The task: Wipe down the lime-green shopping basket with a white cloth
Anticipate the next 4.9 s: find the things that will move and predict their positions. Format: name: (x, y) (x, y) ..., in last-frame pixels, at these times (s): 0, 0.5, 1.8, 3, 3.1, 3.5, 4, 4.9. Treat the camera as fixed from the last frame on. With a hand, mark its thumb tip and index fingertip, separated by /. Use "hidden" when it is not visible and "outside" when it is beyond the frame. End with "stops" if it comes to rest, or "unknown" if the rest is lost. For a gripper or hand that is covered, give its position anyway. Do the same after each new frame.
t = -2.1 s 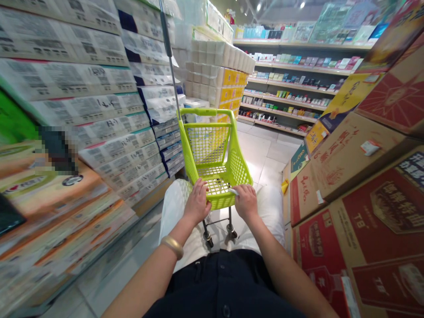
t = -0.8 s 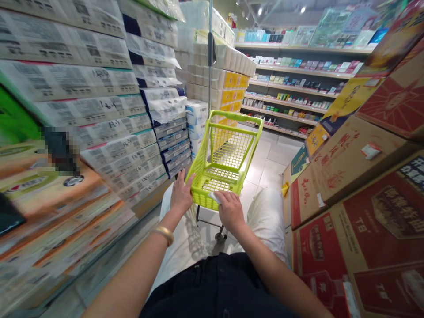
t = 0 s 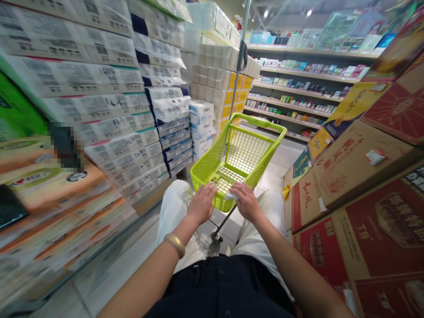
lime-green shopping basket cart: (234, 165) (235, 164) (236, 154) (226, 155) (226, 157) (226, 159) stops
small white cloth: (231, 195) (219, 193) (212, 178) (210, 181) (209, 183) (205, 188) (225, 175) (201, 196)
left hand: (209, 204)/(219, 189) (213, 202)/(217, 186) (205, 186)/(207, 182) (205, 188)/(206, 184) (205, 190)/(206, 186) (204, 195)/(205, 189) (199, 198)/(201, 193) (199, 203)/(202, 193)
right hand: (238, 197)/(227, 191) (226, 194)/(215, 189) (217, 179)/(211, 176) (215, 180)/(208, 178) (215, 181)/(208, 179) (208, 188)/(203, 186) (228, 177)/(221, 175) (205, 194)/(199, 191)

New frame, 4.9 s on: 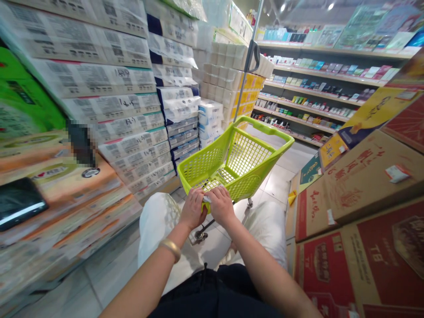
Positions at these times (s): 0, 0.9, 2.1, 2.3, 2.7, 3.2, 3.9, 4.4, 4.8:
small white cloth: (207, 199) (216, 193) (218, 186) (232, 180) (215, 188) (215, 189) (218, 189) (231, 186) (231, 186)
left hand: (204, 206)/(208, 196) (203, 208)/(207, 200) (209, 202)/(210, 183) (211, 202)/(212, 186) (210, 204)/(212, 190) stops
right hand: (211, 197)/(205, 194) (219, 193)/(213, 192) (224, 186)/(218, 183) (237, 181)/(230, 178) (220, 190)/(215, 187) (223, 189)/(217, 185) (225, 190)/(218, 186) (235, 188)/(228, 183) (236, 188)/(228, 183)

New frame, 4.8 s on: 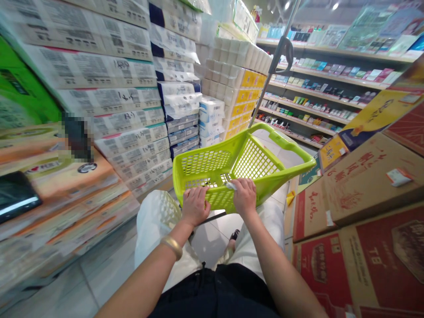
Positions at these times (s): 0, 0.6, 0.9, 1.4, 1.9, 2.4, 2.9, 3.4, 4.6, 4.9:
lime-green shopping basket cart: (237, 170) (236, 170) (236, 169) (236, 168) (236, 169) (234, 169) (232, 164) (229, 156) (211, 165) (211, 166)
small white cloth: (231, 185) (229, 185) (256, 178) (230, 180) (245, 177) (256, 173) (284, 161) (269, 150) (255, 183) (245, 187)
left hand: (206, 201)/(209, 189) (204, 200)/(208, 188) (203, 197)/(207, 186) (217, 196)/(221, 177) (218, 196)/(222, 179) (212, 191)/(217, 175) (204, 178)/(209, 162) (203, 182)/(206, 165) (230, 189)/(232, 180) (229, 190)/(231, 182)
right hand: (236, 188)/(228, 183) (235, 186)/(228, 182) (261, 179)/(254, 175) (235, 183)/(229, 178) (251, 179)/(243, 174) (262, 175)/(255, 170) (289, 164)/(282, 159) (272, 153)/(266, 149) (259, 189)/(250, 181) (252, 190)/(243, 184)

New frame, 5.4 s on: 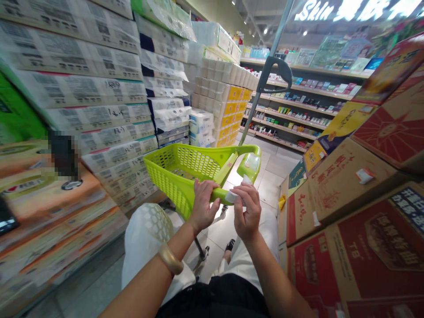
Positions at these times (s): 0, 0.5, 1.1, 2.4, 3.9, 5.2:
lime-green shopping basket cart: (200, 177) (198, 177) (202, 177) (218, 172) (214, 168) (214, 168)
small white cloth: (231, 197) (230, 202) (233, 208) (232, 190) hidden (237, 174)
left hand: (220, 199)/(220, 191) (223, 203)/(222, 195) (224, 205)/(225, 199) (209, 183)/(214, 187) (227, 179)/(223, 180) (219, 185)/(216, 186)
right hand: (239, 198)/(230, 192) (238, 205)/(231, 198) (241, 211)/(233, 204) (237, 194)/(228, 188) (226, 166)/(222, 169) (243, 176)/(235, 170)

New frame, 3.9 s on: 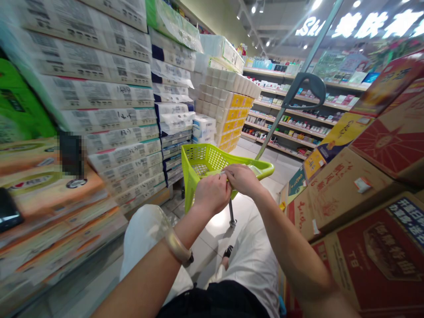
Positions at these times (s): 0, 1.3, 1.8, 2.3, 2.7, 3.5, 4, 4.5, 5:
small white cloth: hidden (239, 178) (229, 186) (222, 186) (221, 182) (229, 171) (221, 172) (225, 173) (220, 177)
left hand: (229, 183)/(225, 184) (220, 188)/(217, 189) (216, 189)/(212, 191) (212, 190)/(208, 192) (210, 189)/(207, 191) (203, 188)/(199, 189) stops
right hand: (228, 171)/(224, 174) (244, 181)/(236, 175) (234, 190)/(227, 181) (228, 192)/(222, 182) (227, 182)/(221, 176) (231, 170)/(225, 169) (224, 168)/(223, 176) (225, 168)/(226, 175) (224, 176)/(218, 175)

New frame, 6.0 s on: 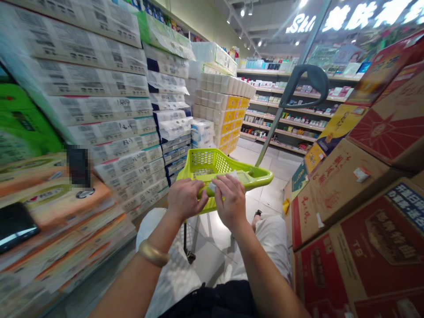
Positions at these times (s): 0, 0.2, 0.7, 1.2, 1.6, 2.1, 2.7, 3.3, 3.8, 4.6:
small white cloth: (213, 186) (238, 180) (218, 185) (210, 189) (210, 186) (226, 181) (242, 177) (247, 180) (262, 180) (252, 189)
left hand: (205, 191)/(202, 192) (205, 191)/(202, 192) (206, 191)/(203, 192) (206, 192)/(203, 193) (206, 191)/(204, 193) (206, 192)/(203, 194) (205, 193)/(202, 195) (202, 193)/(201, 194) (204, 191)/(202, 193) (224, 183)/(224, 177)
right hand: (220, 188)/(213, 181) (242, 182)/(235, 175) (224, 187)/(218, 180) (218, 191)/(211, 183) (214, 185)/(208, 181) (214, 179)/(208, 178) (248, 177)/(243, 174) (254, 182)/(248, 176) (269, 183)/(260, 178) (257, 191)/(249, 186)

